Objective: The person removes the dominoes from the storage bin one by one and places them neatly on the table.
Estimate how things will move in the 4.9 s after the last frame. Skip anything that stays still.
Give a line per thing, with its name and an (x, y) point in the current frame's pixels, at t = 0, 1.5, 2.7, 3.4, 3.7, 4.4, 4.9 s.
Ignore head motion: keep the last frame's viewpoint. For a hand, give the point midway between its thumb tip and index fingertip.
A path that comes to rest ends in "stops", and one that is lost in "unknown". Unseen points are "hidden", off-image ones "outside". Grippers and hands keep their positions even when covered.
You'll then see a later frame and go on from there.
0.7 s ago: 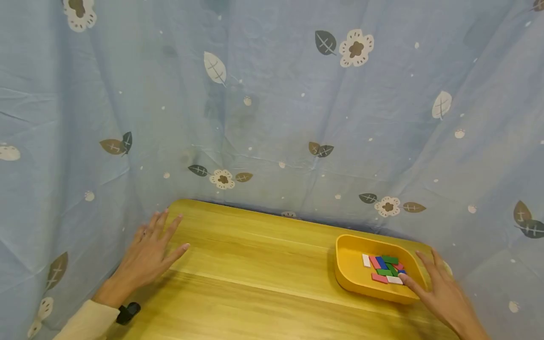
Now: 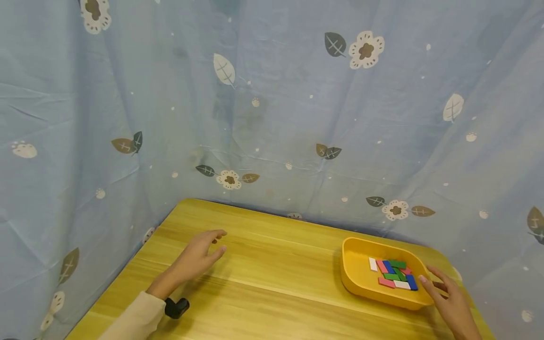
left hand: (225, 241) (283, 254) (340, 253) (342, 259) (352, 258) (364, 258) (379, 256)
right hand: (424, 269) (425, 282) (423, 286) stops

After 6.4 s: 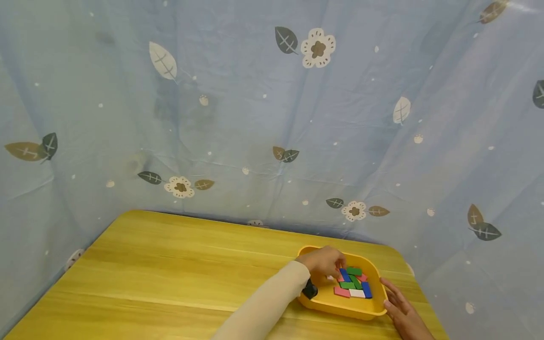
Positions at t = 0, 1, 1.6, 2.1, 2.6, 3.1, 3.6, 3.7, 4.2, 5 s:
white domino: (330, 278) (328, 274) (329, 279) (330, 279) (335, 279) (341, 273) (343, 269) (341, 269) (325, 264) (284, 258)
left hand: (342, 276) (327, 274) (322, 280) (322, 285) (327, 278) (334, 270) (335, 267) (334, 266) (318, 262) (277, 255)

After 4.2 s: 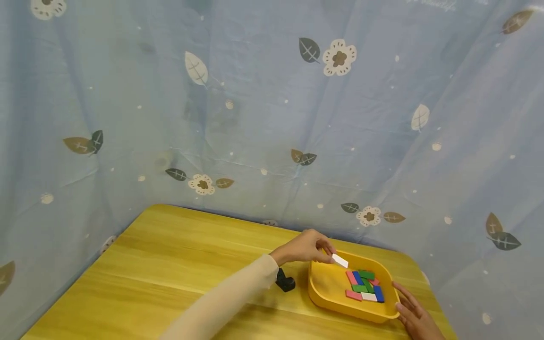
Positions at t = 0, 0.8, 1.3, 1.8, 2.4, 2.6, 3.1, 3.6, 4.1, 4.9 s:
white domino: (340, 261) (301, 252) (273, 248) (249, 246) (221, 243) (214, 243) (206, 246) stops
left hand: (332, 261) (293, 252) (264, 248) (241, 246) (214, 242) (207, 242) (199, 246) (196, 247) stops

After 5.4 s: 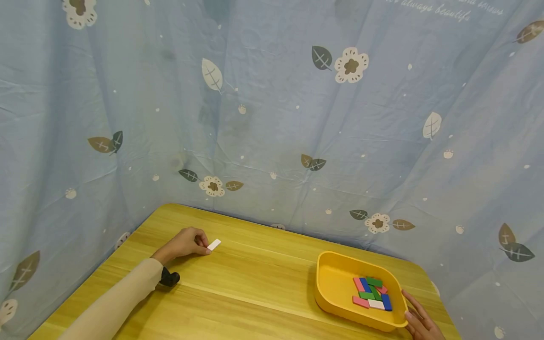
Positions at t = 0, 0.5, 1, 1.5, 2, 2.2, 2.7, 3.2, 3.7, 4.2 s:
left hand: (205, 250) (212, 247) (210, 247) (222, 239) (263, 238) (282, 240) (320, 250) (345, 264) (361, 262) (360, 268)

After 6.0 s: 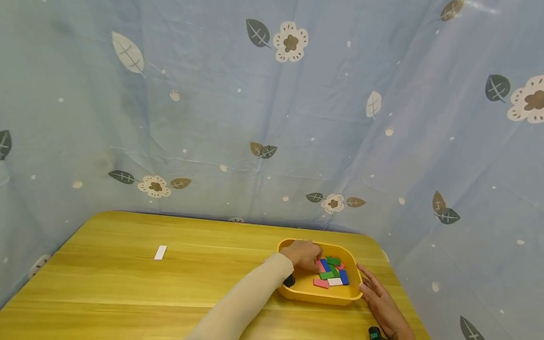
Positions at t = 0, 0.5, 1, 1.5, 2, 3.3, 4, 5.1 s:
pink domino: (320, 266) (319, 267) (318, 268) (321, 263) (318, 255) (265, 241) (232, 238) (181, 245)
left hand: (316, 268) (317, 269) (316, 270) (317, 266) (316, 257) (264, 243) (230, 240) (178, 247)

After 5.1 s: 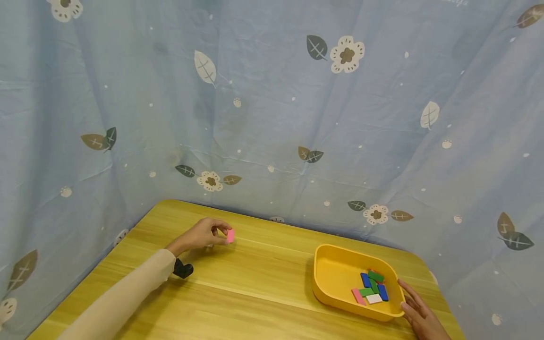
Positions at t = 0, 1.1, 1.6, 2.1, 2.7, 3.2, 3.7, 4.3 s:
pink domino: (230, 235) (218, 242) (218, 241) (217, 242) (221, 242) stops
left hand: (228, 236) (216, 242) (216, 242) (214, 243) (218, 242) (238, 230) (269, 232) (310, 238)

